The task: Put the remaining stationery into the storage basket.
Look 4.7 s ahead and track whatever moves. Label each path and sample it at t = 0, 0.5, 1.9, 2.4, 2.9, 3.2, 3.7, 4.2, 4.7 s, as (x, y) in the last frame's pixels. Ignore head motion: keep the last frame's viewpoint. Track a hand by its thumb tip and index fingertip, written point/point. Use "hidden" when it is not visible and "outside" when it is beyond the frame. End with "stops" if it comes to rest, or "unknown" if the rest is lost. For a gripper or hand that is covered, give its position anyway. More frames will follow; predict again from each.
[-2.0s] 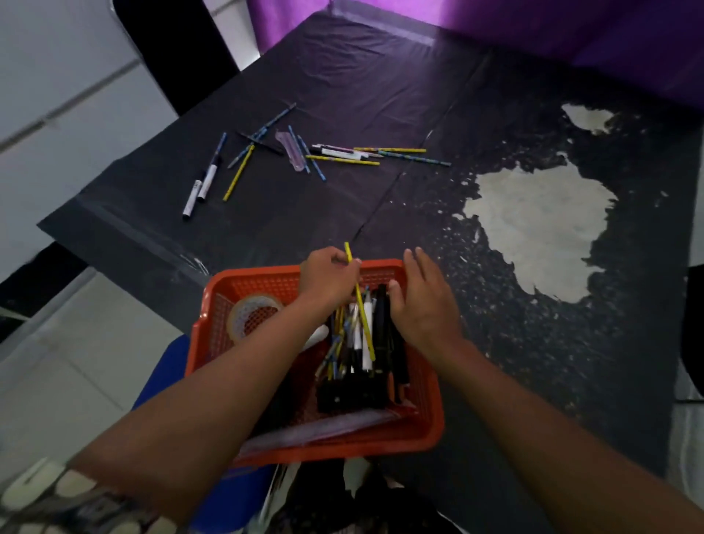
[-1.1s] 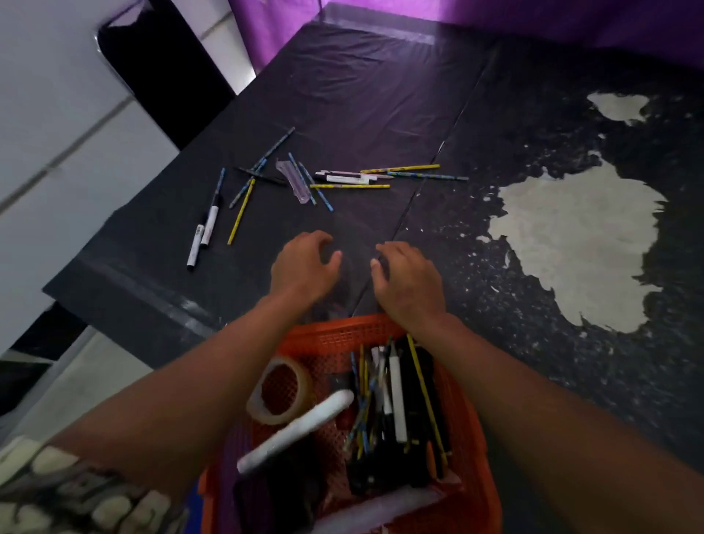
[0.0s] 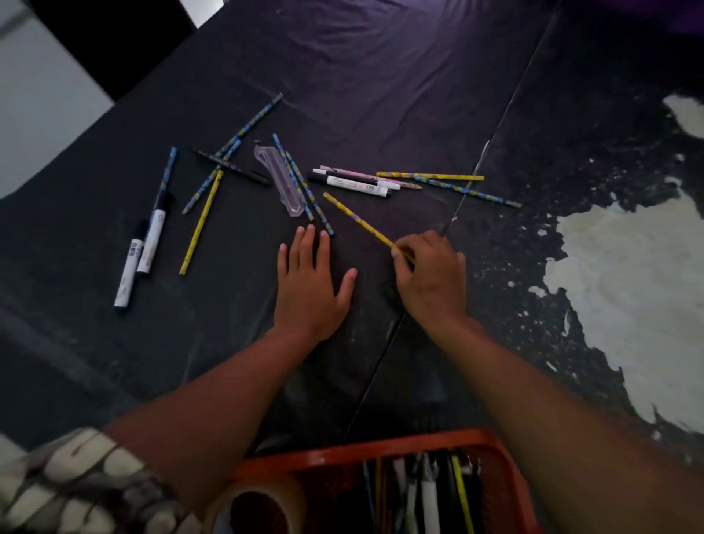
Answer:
yellow pencil: (365, 225) (390, 310) (442, 515) stops
white marker with black cap: (349, 184) (349, 184) (349, 184) (349, 184) (349, 185) (375, 239) (413, 359) outside outside
left hand: (350, 270)/(322, 236) (399, 287)/(397, 300) (369, 324)/(350, 282) (347, 281)/(325, 243) (347, 281)/(324, 244) (346, 279)/(325, 245) (435, 343)/(427, 352) outside (424, 376)/(401, 357)
right hand: (396, 252)/(397, 251) (440, 387)/(436, 383) (434, 340)/(436, 311) (368, 224)/(375, 197) (369, 199)/(376, 193) (390, 260)/(394, 257) (465, 421)/(451, 413) (498, 499)/(495, 435) (478, 421)/(479, 379)

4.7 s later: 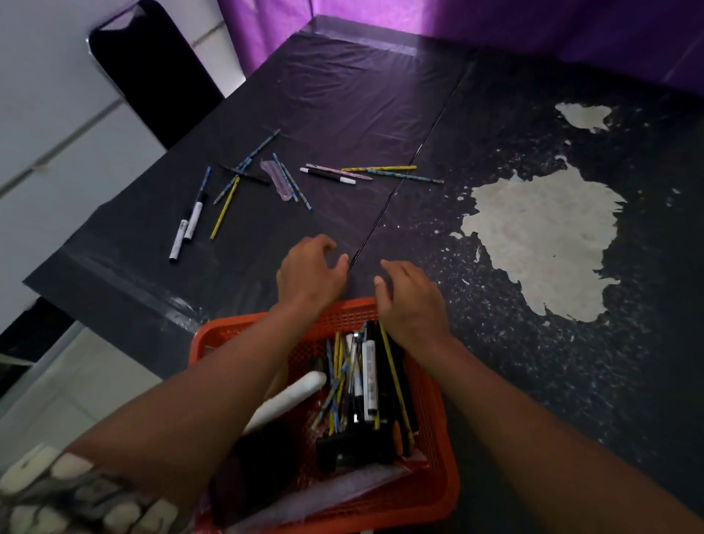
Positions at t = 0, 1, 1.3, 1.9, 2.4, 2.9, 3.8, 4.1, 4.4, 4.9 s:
black pen with white ends: (328, 175) (329, 175) (337, 171) (339, 209) (375, 301) (381, 372) hidden hidden hidden (377, 367)
blue patterned pencil: (405, 176) (405, 176) (405, 176) (405, 176) (405, 176) (405, 176) (405, 176) (399, 176) (399, 186) (388, 208)
left hand: (346, 254)/(335, 249) (329, 237)/(315, 217) (330, 234)/(317, 214) (326, 193)/(324, 207) (375, 285)/(372, 294) (384, 317)/(373, 329) (390, 212)/(379, 196) (391, 212)/(380, 196) (391, 211)/(381, 196) (379, 189)/(381, 203)
right hand: (380, 279)/(385, 262) (342, 188)/(345, 180) (348, 181)/(352, 180) (353, 234)/(354, 235) (416, 322)/(417, 299) (411, 322)/(419, 297) (417, 195)/(422, 184) (415, 183)/(416, 176) (413, 190)/(412, 190) (402, 222)/(399, 223)

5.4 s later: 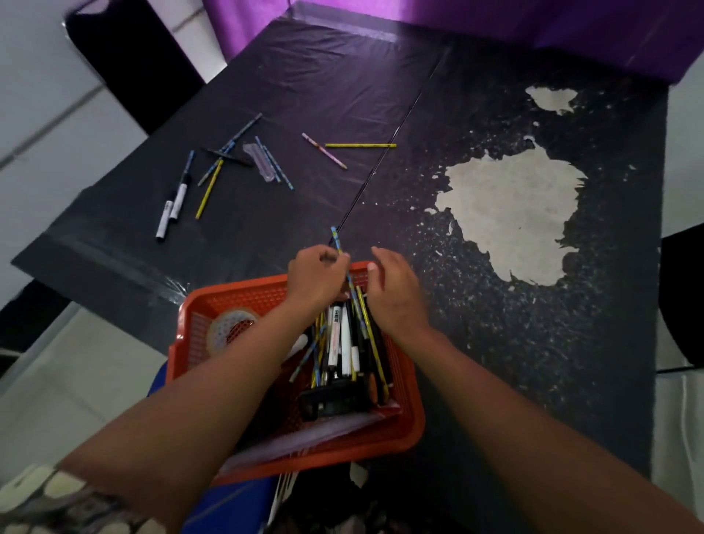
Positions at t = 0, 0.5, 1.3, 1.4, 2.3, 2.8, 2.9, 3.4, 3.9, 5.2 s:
orange plastic basket: (297, 369) (297, 369) (297, 369) (297, 369) (297, 369) (297, 369) (297, 369) (297, 369) (303, 345) (291, 281)
blue patterned pencil: (349, 281) (369, 334) stops
pink patterned pencil: (324, 151) (324, 151) (324, 151) (324, 151) (324, 181) (311, 242) (320, 269) (322, 242) stops
left hand: (346, 256)/(346, 266) (348, 268)/(338, 275) (329, 202)/(323, 188) (329, 198)/(324, 186) (319, 163)/(320, 172) (306, 216)/(305, 226) (316, 245)/(311, 257) (289, 294)/(289, 288) (207, 335)/(201, 325) (272, 162)/(268, 157)
right hand: (372, 264)/(372, 249) (367, 268)/(370, 250) (348, 175)/(353, 171) (344, 174)/(349, 170) (341, 192)/(340, 193) (336, 238)/(335, 237) (343, 251)/(343, 245) (367, 302)/(370, 275) (385, 317)/(384, 287) (341, 167)/(348, 163)

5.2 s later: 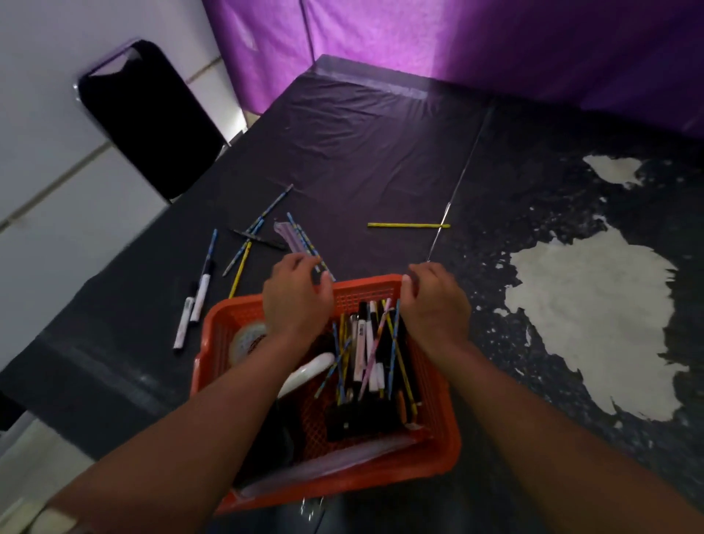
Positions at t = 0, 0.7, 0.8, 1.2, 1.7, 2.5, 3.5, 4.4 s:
yellow pencil: (409, 225) (407, 226) (402, 228) (364, 222) (303, 311) (348, 362) stops
blue patterned pencil: (315, 252) (315, 252) (315, 252) (315, 252) (315, 252) (315, 252) (309, 223) hidden
left hand: (324, 275)/(317, 263) (388, 270)/(357, 230) (388, 270)/(357, 230) (349, 207)/(351, 219) (295, 261)/(289, 266) (308, 283)/(300, 302) (304, 213)/(301, 222) (335, 352)/(331, 356)
right hand: (407, 277)/(412, 268) (400, 230)/(400, 222) (402, 227)/(399, 227) (366, 227)/(365, 227) (310, 276)/(309, 275) (322, 262)/(327, 263) (317, 254)/(325, 266) (365, 363)/(362, 330)

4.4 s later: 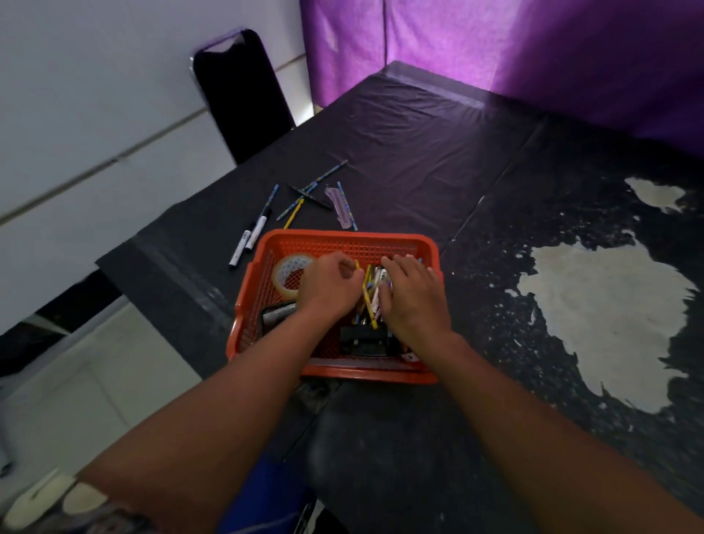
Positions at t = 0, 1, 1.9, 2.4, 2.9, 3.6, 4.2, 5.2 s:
left hand: (361, 269)/(357, 273) outside unknown
right hand: (383, 284)/(386, 262) outside outside outside outside outside (63, 214)/(95, 207) (233, 242)/(241, 251)

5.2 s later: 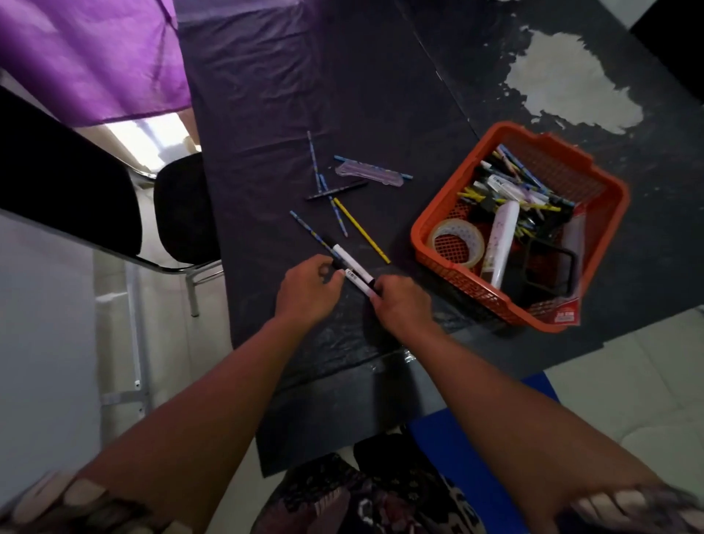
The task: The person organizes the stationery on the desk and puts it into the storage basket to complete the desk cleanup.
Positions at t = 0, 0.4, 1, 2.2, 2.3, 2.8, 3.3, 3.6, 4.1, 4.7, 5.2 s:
white marker with black cap: (356, 282) (363, 259) (416, 222) (509, 222) (509, 222) (509, 222) (509, 222) (509, 222) hidden hidden hidden
clear plastic case: (370, 173) (370, 173) (370, 173) (370, 173) (370, 173) (361, 166) (364, 173) (397, 166) (539, 205) (547, 216) (537, 211)
left hand: (342, 271)/(333, 262) (359, 253)/(345, 230) (425, 219)/(436, 203) (423, 161)/(424, 150) (395, 161)/(396, 150) (345, 179)/(348, 166) (354, 184)/(359, 155) (391, 175)/(398, 158) (516, 207)/(525, 191) (524, 209)/(535, 185) (396, 155)/(399, 137)
right hand: (369, 290)/(376, 289) (385, 270)/(387, 270) (450, 233)/(447, 243) (484, 165)/(485, 158) (440, 164)/(440, 156) (379, 178)/(378, 168) (379, 185)/(381, 175) (405, 171)/(406, 161) (582, 219)/(608, 208) (581, 219)/(611, 206) (436, 155)/(441, 147)

